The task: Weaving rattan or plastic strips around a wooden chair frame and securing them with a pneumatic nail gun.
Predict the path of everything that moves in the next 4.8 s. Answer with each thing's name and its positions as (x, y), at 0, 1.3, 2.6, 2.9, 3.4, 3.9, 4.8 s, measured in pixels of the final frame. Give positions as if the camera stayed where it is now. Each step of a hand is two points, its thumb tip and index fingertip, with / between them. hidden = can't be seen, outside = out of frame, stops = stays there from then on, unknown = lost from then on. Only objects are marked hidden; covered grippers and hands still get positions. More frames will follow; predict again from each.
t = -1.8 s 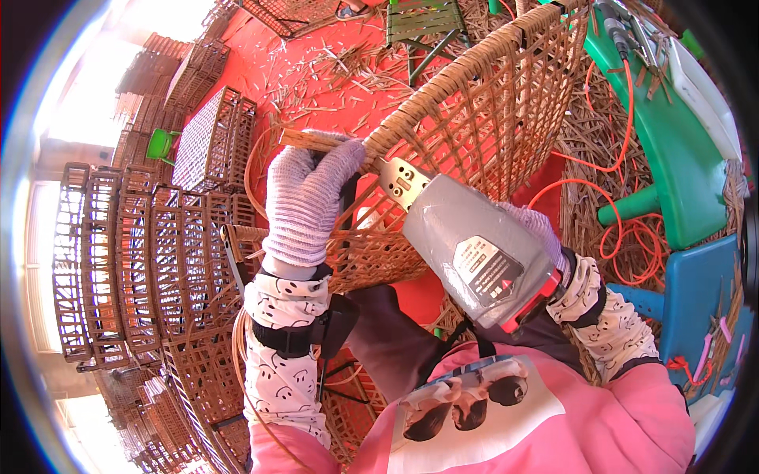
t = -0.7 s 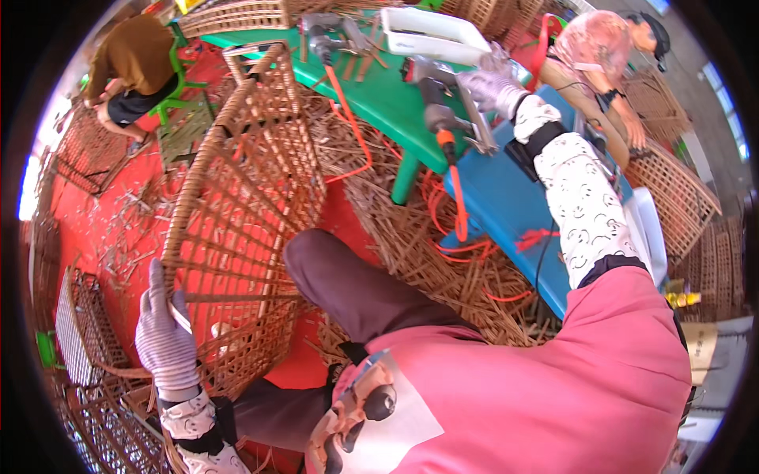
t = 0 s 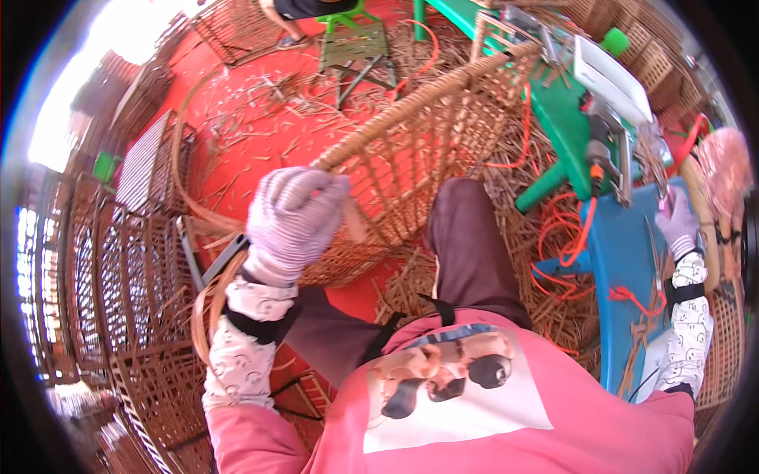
woven rattan chair frame: (397, 172) (373, 187) (368, 207) (358, 197) (356, 201) (362, 226) (373, 222)
pink-handled scissors: (664, 199) (376, 182) (633, 241) (633, 241) (633, 241) hidden hidden
tan rattan strip: hidden (289, 278) (341, 176) (327, 187) (290, 86) (228, 153) (287, 129)
left hand: (336, 200)/(348, 184) (406, 232)/(398, 228) (347, 170)/(318, 157) (342, 189)/(300, 175) (361, 185)/(309, 165) (373, 204)/(326, 197) (352, 210)/(340, 167)
right hand: (658, 204)/(667, 184) (399, 170)/(382, 126) (325, 106)/(317, 110) (404, 73)/(416, 114) (318, 88)/(333, 127) (263, 155)/(314, 182) (268, 133)/(280, 142)

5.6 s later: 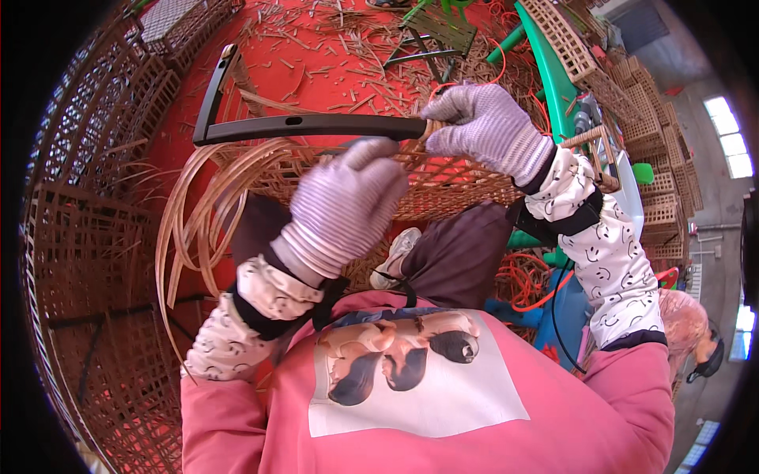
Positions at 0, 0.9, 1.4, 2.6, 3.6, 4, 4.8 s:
woven rattan chair frame: (403, 172) (412, 194) (404, 187) (403, 206) (393, 194) (401, 201) (398, 199)
tan rattan strip: (425, 136) (471, 151) (419, 126) (416, 162) (376, 134) (366, 147) (375, 181)
left hand: (396, 188)/(392, 176) (461, 112)/(457, 99) (436, 86)/(418, 71) (431, 103)/(416, 85) (389, 186)/(385, 150) (383, 172)/(397, 172) (397, 185)/(404, 206)
right hand: (422, 143)/(423, 122) (420, 166)/(435, 117) (418, 172)/(422, 137) (412, 182)/(421, 150) (403, 175)/(397, 153) (403, 181)/(392, 158) (401, 175)/(391, 147)

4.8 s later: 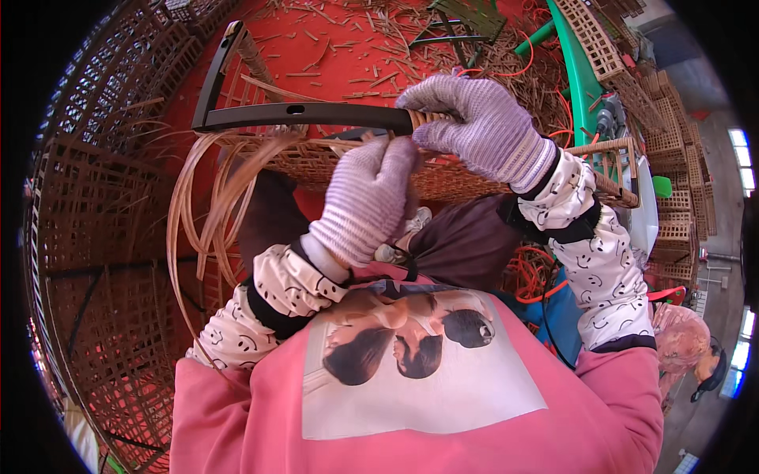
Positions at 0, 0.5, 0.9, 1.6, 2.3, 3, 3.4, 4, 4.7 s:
woven rattan chair frame: (409, 160) (416, 160) (406, 153) (387, 174) (411, 187) (398, 211) (389, 213) (378, 216) (406, 217)
tan rattan strip: (385, 137) (399, 169) (397, 244) (397, 244) (422, 197) (422, 203) (353, 210) (372, 216) (428, 223)
left hand: (408, 143)/(414, 167) (378, 140)/(384, 96) (363, 226)/(358, 193) (374, 258)/(377, 208) (392, 183)/(411, 168) (393, 253)/(401, 236) (396, 252)/(390, 238) (435, 267)/(434, 234) (408, 243)/(415, 232)
right hand: (413, 135)/(406, 106) (392, 142)/(414, 125) (429, 250)/(449, 178) (463, 224)/(456, 207) (424, 222)/(433, 169) (425, 211)/(423, 176) (427, 202)/(429, 173) (426, 208)/(427, 174) (409, 227)/(421, 190)

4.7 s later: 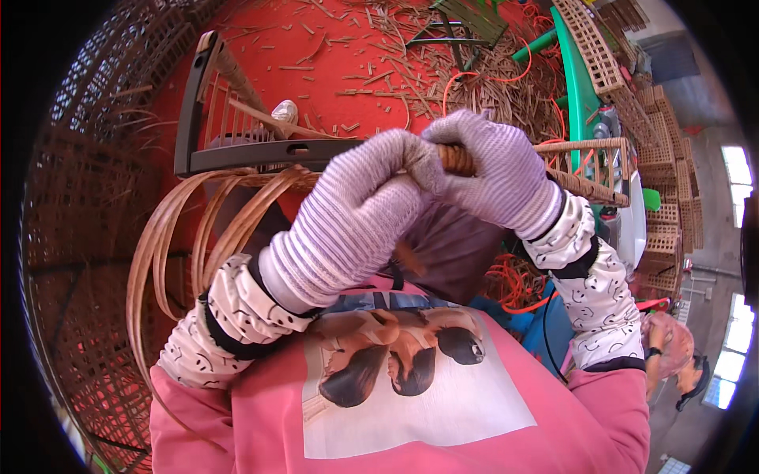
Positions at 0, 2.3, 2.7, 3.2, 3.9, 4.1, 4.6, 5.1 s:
woven rattan chair frame: (415, 166) (386, 125) (365, 111) (360, 101) (390, 130) (418, 137) (431, 160) (384, 153)
grey pneumatic nail gun: (606, 128) (619, 232) (408, 205) (379, 199) (586, 234) (592, 230) (575, 247) (575, 247)
tan rattan strip: (444, 160) (339, 59) (345, 41) (345, 45) (334, 76) (324, 71) (300, 76) hidden
left hand: (424, 176)/(431, 167) (350, 66)/(345, 70) (348, 47)/(345, 51) (351, 41)/(350, 48) (336, 55)/(325, 71) (324, 58)/(319, 69) (300, 32)/(298, 68) (347, 146)/(320, 100)
right hand: (417, 176)/(432, 140) (605, 258)/(610, 244) (433, 193)/(401, 177) (383, 193)/(370, 181) (560, 239)/(573, 232) (567, 240)/(591, 245) (584, 330)/(577, 333) (543, 359)/(563, 343)

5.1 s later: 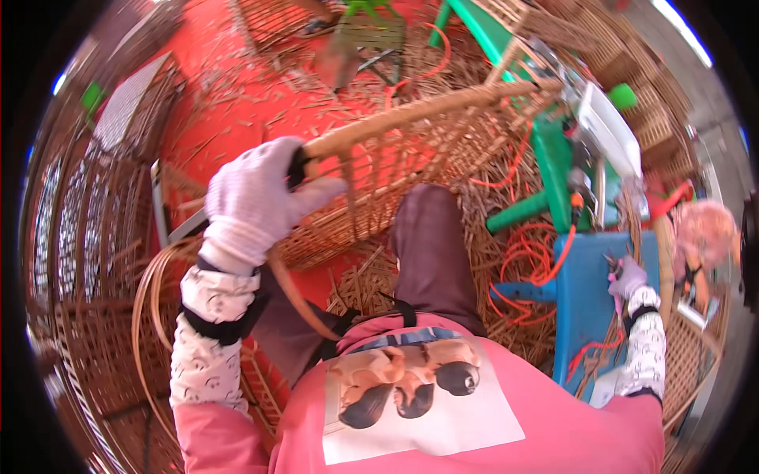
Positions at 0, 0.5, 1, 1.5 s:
woven rattan chair frame: (374, 178) (331, 190) (321, 192) (355, 192)
pink-handled scissors: (617, 273) (402, 137) (388, 106) (621, 277)
left hand: (340, 187)/(298, 160) (351, 188)/(302, 163) (267, 153)/(267, 126) (322, 160)/(299, 149)
right hand: (611, 290)/(622, 266) (441, 147)/(420, 94) (412, 114)/(409, 82) (606, 280)/(621, 274)

